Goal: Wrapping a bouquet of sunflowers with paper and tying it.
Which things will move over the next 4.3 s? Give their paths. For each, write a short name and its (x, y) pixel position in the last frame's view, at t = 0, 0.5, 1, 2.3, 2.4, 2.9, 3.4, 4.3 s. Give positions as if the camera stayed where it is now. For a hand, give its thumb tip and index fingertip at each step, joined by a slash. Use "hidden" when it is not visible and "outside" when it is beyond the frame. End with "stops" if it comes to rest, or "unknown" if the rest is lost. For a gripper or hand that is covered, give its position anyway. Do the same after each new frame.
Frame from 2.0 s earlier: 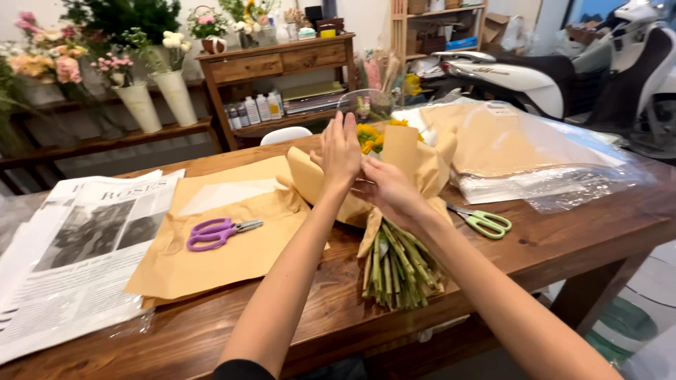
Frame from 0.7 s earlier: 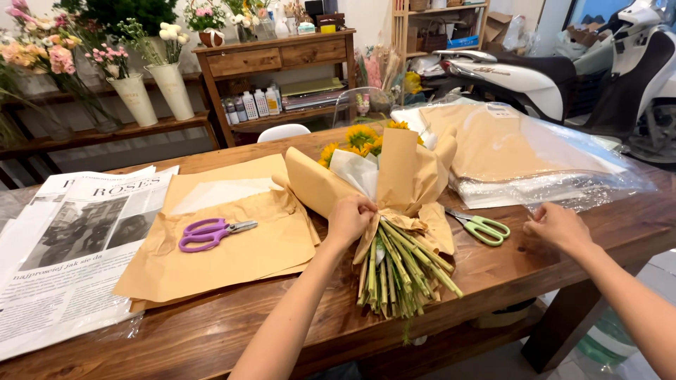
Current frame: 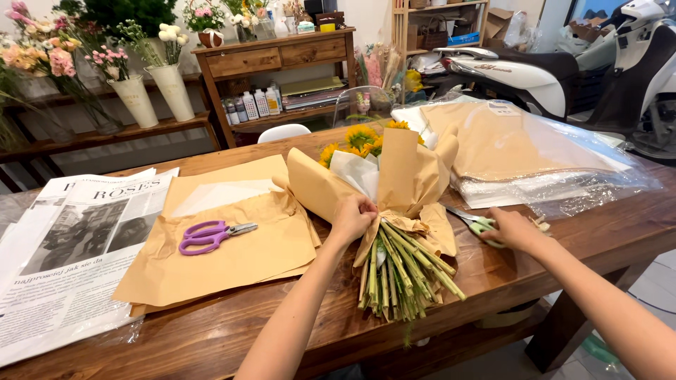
green-handled scissors: (474, 222) (507, 214) (520, 216) (420, 190) (419, 187) (415, 188) (511, 197) (501, 240)
left hand: (375, 216)/(377, 212) (371, 210)/(377, 214) (374, 211)/(379, 210) (375, 211)/(374, 212) (376, 210)/(374, 212) (375, 209)/(373, 212) (348, 233)/(348, 236) (391, 207)/(402, 199)
right hand: (480, 238)/(484, 217) (523, 227)/(508, 199) (521, 229)/(501, 215) (451, 182)/(439, 177) (447, 179)/(436, 174) (434, 174)/(432, 177) (527, 207)/(503, 200) (371, 196)/(396, 222)

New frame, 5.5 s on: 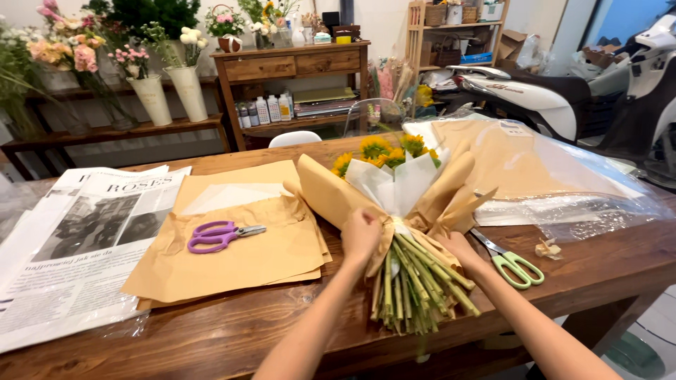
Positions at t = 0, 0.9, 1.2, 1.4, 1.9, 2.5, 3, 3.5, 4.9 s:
sunflower bouquet wrapped in paper: (398, 224) (392, 206) (391, 202) (392, 214) (394, 224) stops
crumpled kraft paper sheet: (456, 211) (465, 215) (480, 222) (483, 163) (382, 129) (294, 214) (268, 223) (276, 224) (270, 202)
left hand: (376, 223)/(377, 221) (372, 238)/(376, 244) (372, 241)/(377, 244) (371, 254)/(376, 254) (340, 162)/(349, 171) (307, 221)/(306, 220) (279, 232)/(282, 230) (275, 234)/(293, 229) (251, 189)/(280, 184)
right hand: (429, 237)/(432, 248) (424, 230)/(435, 233) (430, 211)/(441, 213) (436, 200)/(447, 201) (362, 195)/(384, 175) (329, 218)/(336, 228) (361, 201)/(362, 215) (355, 227)/(342, 206) (296, 203)/(302, 203)

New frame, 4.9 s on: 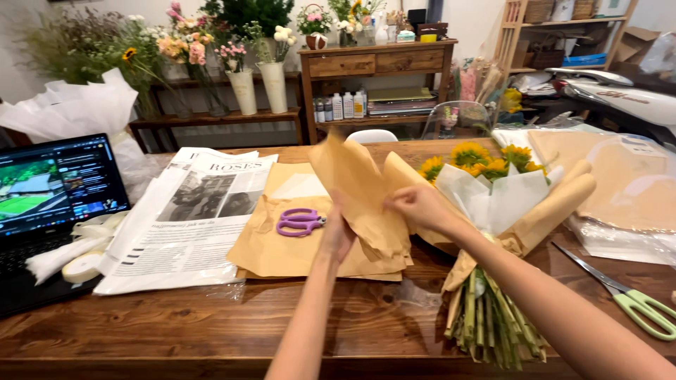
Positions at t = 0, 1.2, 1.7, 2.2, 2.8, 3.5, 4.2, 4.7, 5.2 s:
purple-handled scissors: (303, 222) (303, 222) (303, 222) (303, 222) (303, 222) hidden hidden hidden (286, 182)
crumpled kraft paper sheet: (361, 198) (332, 177) (329, 181) (356, 174) (314, 159) (307, 256) (338, 238) (328, 238) (321, 236)
left hand: (337, 183)/(362, 181) (248, 198)/(257, 185) (249, 189)/(235, 189) (300, 164)/(297, 187) (319, 182)/(326, 188) (283, 211)/(292, 208) (312, 194)/(311, 195) (289, 209)/(288, 213) (285, 200)/(274, 195)
right hand: (380, 201)/(384, 202) (409, 176)/(426, 189) (402, 190)/(416, 198) (388, 155)/(389, 180) (334, 212)/(344, 225) (367, 141)/(358, 135) (354, 261)/(350, 245) stops

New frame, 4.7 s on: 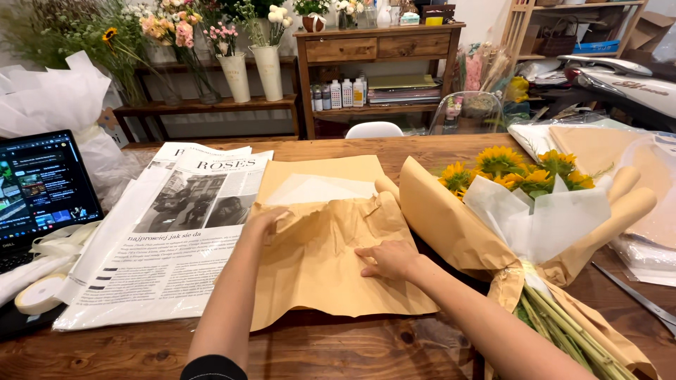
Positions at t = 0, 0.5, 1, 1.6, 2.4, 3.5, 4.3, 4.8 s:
purple-handled scissors: hidden (283, 184) (325, 217) (309, 240) stops
crumpled kraft paper sheet: (336, 259) (329, 260) (311, 270) stops
left hand: (288, 214)/(286, 217) (282, 202)/(270, 196) (323, 231)/(311, 221) (413, 184)/(422, 184) outside outside (645, 209)/(653, 197) (589, 148)/(599, 139)
right hand: (362, 273)/(357, 252) (363, 272)/(356, 251) (356, 259)/(358, 245) (431, 201)/(429, 165) outside/(652, 201) outside outside outside

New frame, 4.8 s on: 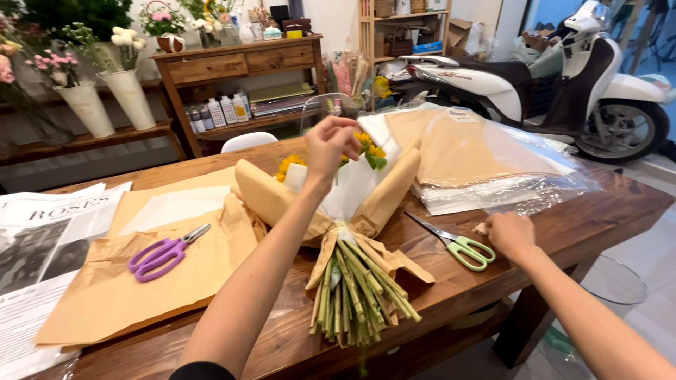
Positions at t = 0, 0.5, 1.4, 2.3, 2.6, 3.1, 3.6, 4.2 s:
green-handled scissors: (458, 245) (458, 245) (455, 234) (413, 212) (406, 211) stops
left hand: (351, 131)/(357, 123) (338, 222)/(345, 223) (329, 219)/(335, 228) (340, 232)/(340, 230) (339, 230)/(338, 230) stops
right hand: (486, 229)/(489, 232) (470, 224)/(472, 219) (475, 244)/(456, 228) (439, 212)/(415, 201) (434, 205)/(410, 200) (433, 202)/(422, 207) (424, 217)/(411, 210) (424, 205)/(417, 203)

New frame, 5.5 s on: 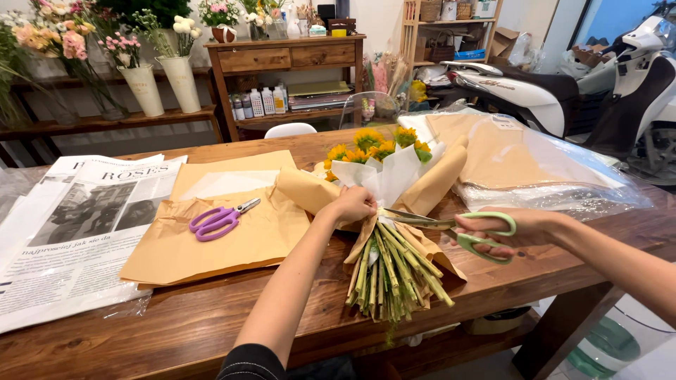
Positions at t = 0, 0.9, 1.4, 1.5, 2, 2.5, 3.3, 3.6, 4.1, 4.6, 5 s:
sunflower bouquet wrapped in paper: (380, 211) (379, 213) (382, 213) (383, 213) (380, 212) (377, 211) (386, 213) (388, 212) (387, 213) (386, 210) (384, 197)
green-handled scissors: (461, 228) (451, 243) (511, 244) (495, 242) (457, 241) stops
left hand: (373, 210)/(371, 215) (373, 213)/(375, 208) (378, 206)/(355, 229) (385, 209)/(356, 219) (370, 210)/(369, 213) (365, 210)/(366, 213) (342, 228)/(343, 233) (340, 223)/(339, 224) (366, 230)/(354, 231) (364, 236)/(359, 241) (364, 228)/(360, 233)
right hand: (460, 223)/(448, 248) (441, 233)/(449, 253) (504, 244)/(500, 245) (483, 239)/(489, 218) (440, 236)/(446, 235) (361, 226)/(373, 221) (381, 217)/(385, 221) (387, 219)/(390, 222) (407, 216)/(411, 239) (397, 208)/(393, 227) (411, 250)/(400, 227)

